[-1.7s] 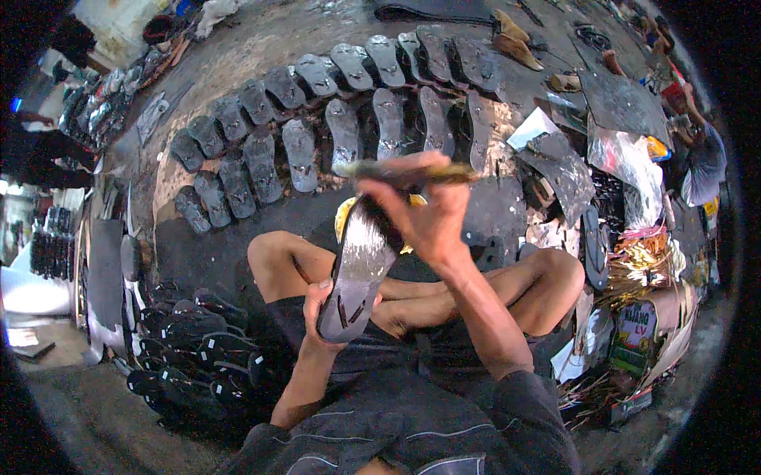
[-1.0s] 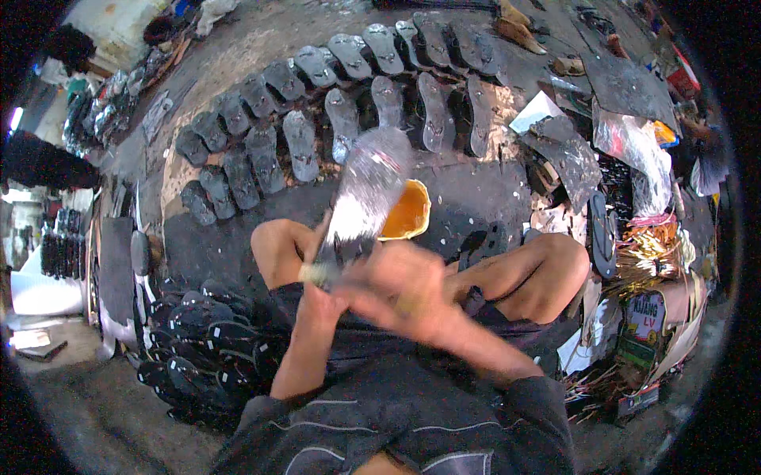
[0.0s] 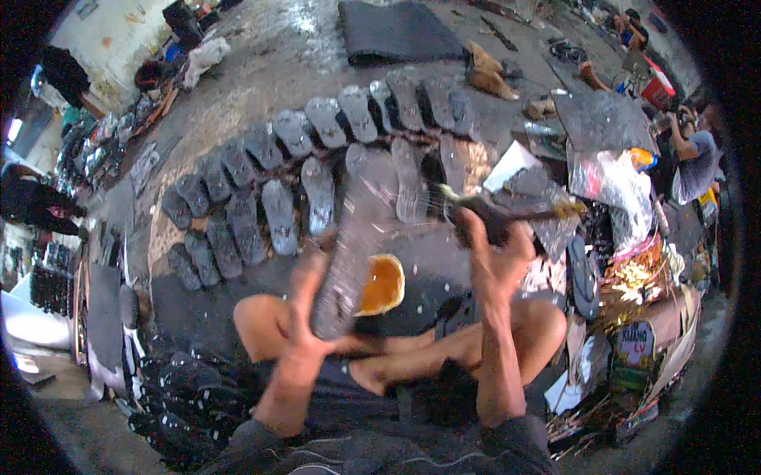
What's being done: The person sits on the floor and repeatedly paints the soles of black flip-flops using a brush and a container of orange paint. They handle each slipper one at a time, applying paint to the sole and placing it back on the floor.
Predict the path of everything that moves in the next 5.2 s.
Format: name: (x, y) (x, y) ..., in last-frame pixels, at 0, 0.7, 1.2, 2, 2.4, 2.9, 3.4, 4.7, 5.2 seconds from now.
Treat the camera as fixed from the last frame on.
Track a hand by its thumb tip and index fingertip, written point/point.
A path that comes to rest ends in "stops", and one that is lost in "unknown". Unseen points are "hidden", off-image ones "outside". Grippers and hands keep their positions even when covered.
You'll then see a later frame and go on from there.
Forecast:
wooden-handled paint brush: (505, 211) (516, 233) (397, 271) (398, 259) (375, 318) (379, 332) (413, 287) (501, 248) (405, 263)
black flip-flop: (354, 243) (382, 106) stops
black flip-flop: hidden hidden (193, 364) (313, 309) (330, 315) (347, 290) (351, 273) (346, 116) (346, 116)
left hand: (318, 240)/(332, 216) (353, 174)/(356, 170) (185, 363)/(181, 373) (296, 329)/(316, 313) (305, 335)/(326, 317) (315, 319)/(335, 294) (314, 281)/(332, 253) (337, 148)/(336, 146) (197, 364)/(190, 375)
right hand: (474, 217)/(480, 221) (506, 231)/(513, 233) (391, 278)/(396, 267) (386, 278)/(393, 267) (360, 313)/(362, 302) (360, 338)/(361, 326) (353, 331)/(365, 317) (492, 250)/(490, 255) (399, 268)/(404, 260)

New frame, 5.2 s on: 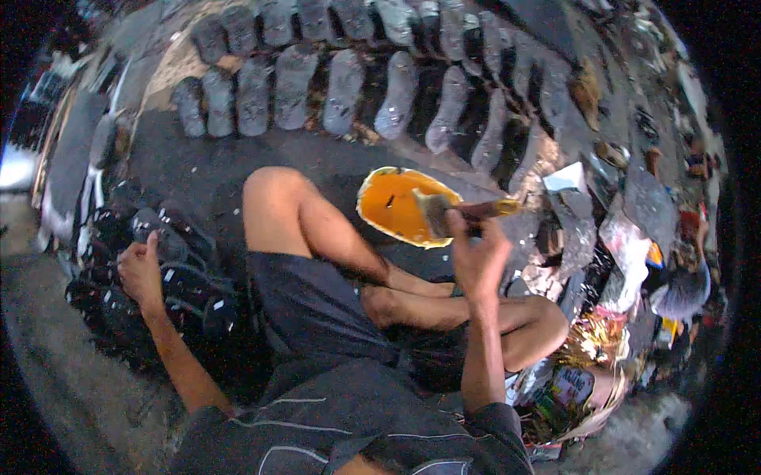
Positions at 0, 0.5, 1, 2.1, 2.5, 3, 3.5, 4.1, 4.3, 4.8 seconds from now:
wooden-handled paint brush: (464, 213) (504, 236) (480, 215) (497, 252) (458, 296) (582, 228) (534, 227) (453, 216) (429, 218) (467, 253)
black flip-flop: (157, 237) (160, 232) (343, 211) (402, 208) (413, 181) (398, 92) (417, 21) stops
black flip-flop: hidden hidden hidden hidden hidden hidden hidden (234, 320) (207, 298) (296, 271)
left hand: (153, 239)/(141, 252) (165, 206)/(162, 203) (296, 235)/(351, 235) (362, 215)/(402, 200) (363, 201)/(403, 188) (381, 72)/(395, 61) (402, 38)/(404, 37) (244, 338)/(235, 330) (213, 316)/(205, 300) (285, 299)/(286, 281)
right hand: (456, 215)/(462, 209) (492, 233)/(497, 232) (443, 232)/(452, 225) (423, 264)/(441, 244) (422, 293)/(441, 281) (561, 206)/(563, 207) (532, 215)/(522, 219) (443, 220)/(451, 214) (435, 224)/(442, 218) (474, 245)/(468, 249)

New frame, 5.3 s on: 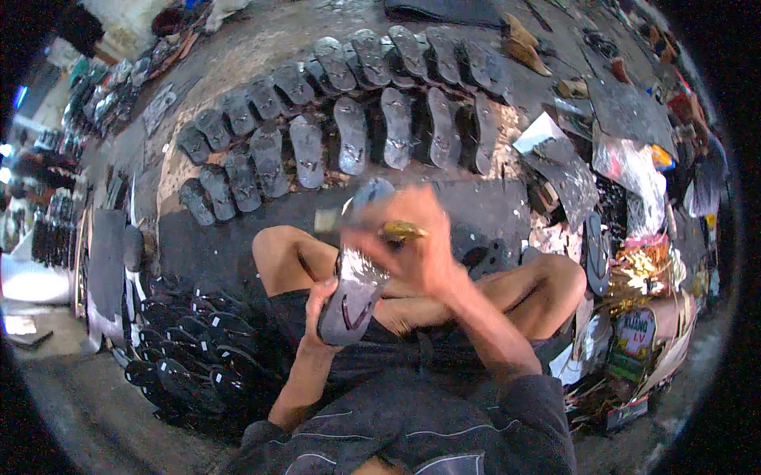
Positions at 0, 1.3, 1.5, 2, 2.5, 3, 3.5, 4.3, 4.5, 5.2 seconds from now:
wooden-handled paint brush: (369, 228) (405, 268) (399, 296) (512, 184) (517, 195) (481, 182) (411, 226) (458, 190) (382, 218) (481, 210)
black flip-flop: (357, 264) (370, 194) (371, 193) (263, 83) (302, 73) stops
black flip-flop: hidden hidden hidden hidden hidden hidden (266, 326) (323, 252) (359, 256) (367, 221)
left hand: (327, 280)/(364, 271) (326, 231)/(349, 196) (331, 216)/(363, 196) (247, 90)/(253, 77) (305, 106)/(293, 99) (316, 376)/(291, 362) (279, 347)/(269, 345) (305, 286)/(324, 273) (323, 277)/(357, 267) (324, 263)/(362, 242)
right hand: (359, 238)/(367, 222) (369, 286)/(391, 275) (374, 277)/(394, 261) (473, 191)/(475, 188) (511, 189)/(508, 197) (470, 180)/(475, 179) (420, 226)/(427, 220) (471, 174)/(460, 177) (363, 239)/(375, 224) (417, 227)/(426, 211)

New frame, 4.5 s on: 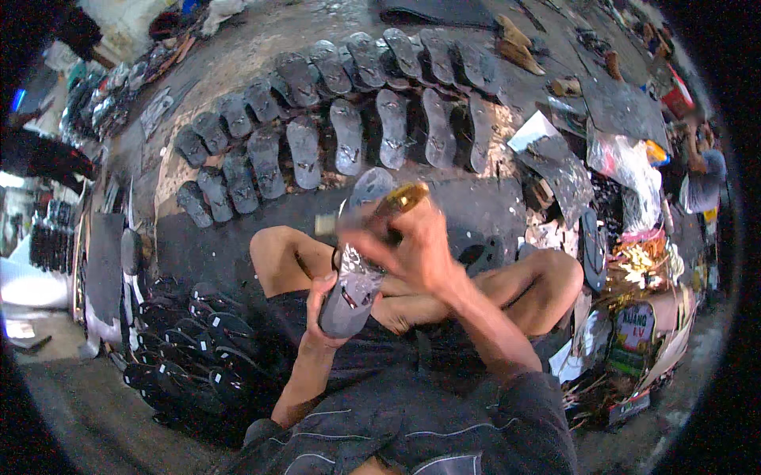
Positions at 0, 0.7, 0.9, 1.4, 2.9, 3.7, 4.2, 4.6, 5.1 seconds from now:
wooden-handled paint brush: (378, 216) (474, 206) (390, 292) (428, 231) (419, 196) (470, 199) (408, 223) (477, 158) (428, 213)
black flip-flop: (357, 255) (378, 223) (379, 200) (374, 184) (263, 88) stops
black flip-flop: hidden hidden hidden hidden (223, 326) (255, 259) (334, 251) (366, 252) (367, 195)
left hand: (322, 276)/(356, 266) (323, 261)/(359, 241) (340, 241)/(358, 220) (321, 228)/(344, 197) (270, 348)/(265, 363) (285, 296)/(292, 278) (288, 279)/(332, 262) (313, 277)/(341, 252) (315, 229)/(337, 198)
right hand: (360, 237)/(372, 223) (413, 224)/(421, 208) (378, 299)/(377, 293) (383, 252)/(402, 240) (413, 204)/(420, 199) (470, 193)/(463, 194) (376, 241)/(378, 225) (425, 165)/(438, 160) (370, 251)/(388, 237)

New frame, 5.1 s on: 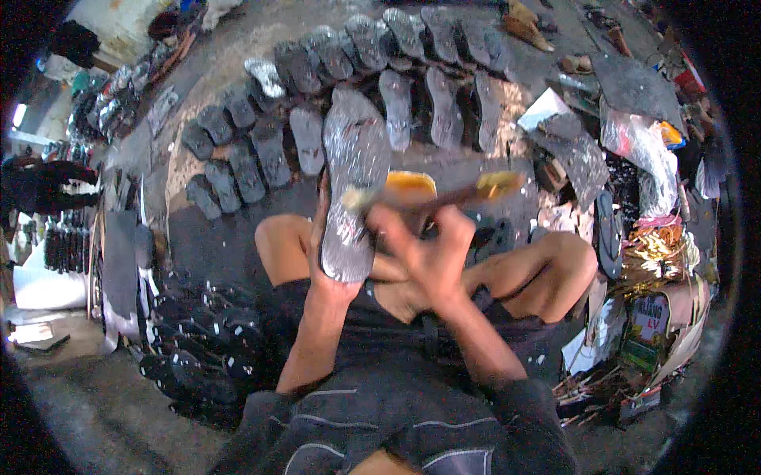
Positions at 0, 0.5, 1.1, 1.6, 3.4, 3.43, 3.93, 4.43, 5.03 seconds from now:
wooden-handled paint brush: (428, 199) (374, 283) (509, 162) (413, 194) (339, 344) (337, 348) (427, 246) (508, 155) (470, 163)
black flip-flop: (353, 184) (258, 143) (219, 119) (211, 119) stops
black flip-flop: hidden hidden hidden (257, 349) (352, 214) (349, 213) (355, 182) (143, 112) (192, 132)
left hand: (316, 220)/(337, 189) (248, 164)/(254, 135) (238, 121)/(236, 119) (277, 358)/(273, 373) (323, 247)/(343, 222) (326, 242)/(347, 219) (318, 214)/(340, 185) (157, 125)/(161, 116) (223, 241)/(205, 232)
right hand: (370, 240)/(389, 225) (372, 252)/(379, 232) (490, 161)/(503, 169) (409, 198)/(414, 192) (350, 318)/(350, 299) (348, 312)/(350, 294) (375, 253)/(389, 237) (471, 161)/(481, 159) (446, 176)/(458, 162)

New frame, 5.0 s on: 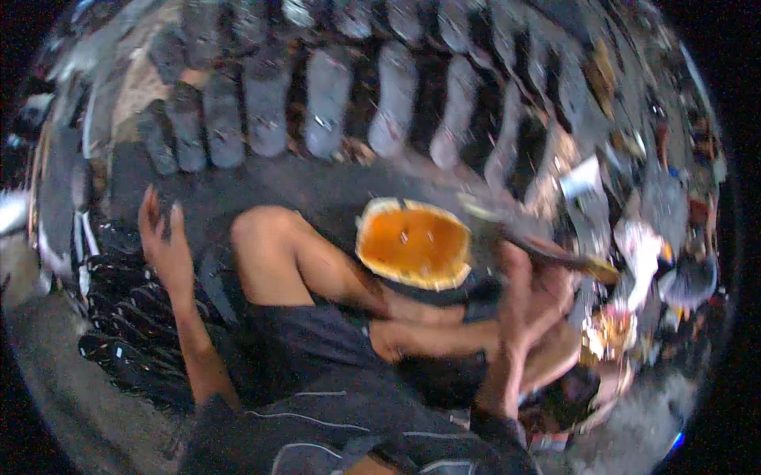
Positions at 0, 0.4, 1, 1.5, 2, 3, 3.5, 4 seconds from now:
wooden-handled paint brush: (541, 249) (481, 258) (527, 265) (452, 342) (587, 297) (482, 327) (526, 171) (462, 248)
black flip-flop: (218, 283) (220, 284) (289, 304) (405, 333) (423, 341) (195, 172) (150, 67) hidden
left hand: (178, 205)/(155, 186) (231, 314)/(204, 299) (279, 321)/(276, 292) (315, 322)/(363, 306) (349, 317)/(386, 281) (167, 168)/(147, 99) (164, 82)/(159, 75) (101, 262)/(93, 272)
right hand: (512, 249)/(526, 234) (473, 260)/(478, 253) (545, 264)/(533, 261) (454, 322)/(481, 319) (532, 309)/(547, 299) (447, 326)/(464, 304) (521, 171)/(524, 169) (454, 251)/(465, 243)

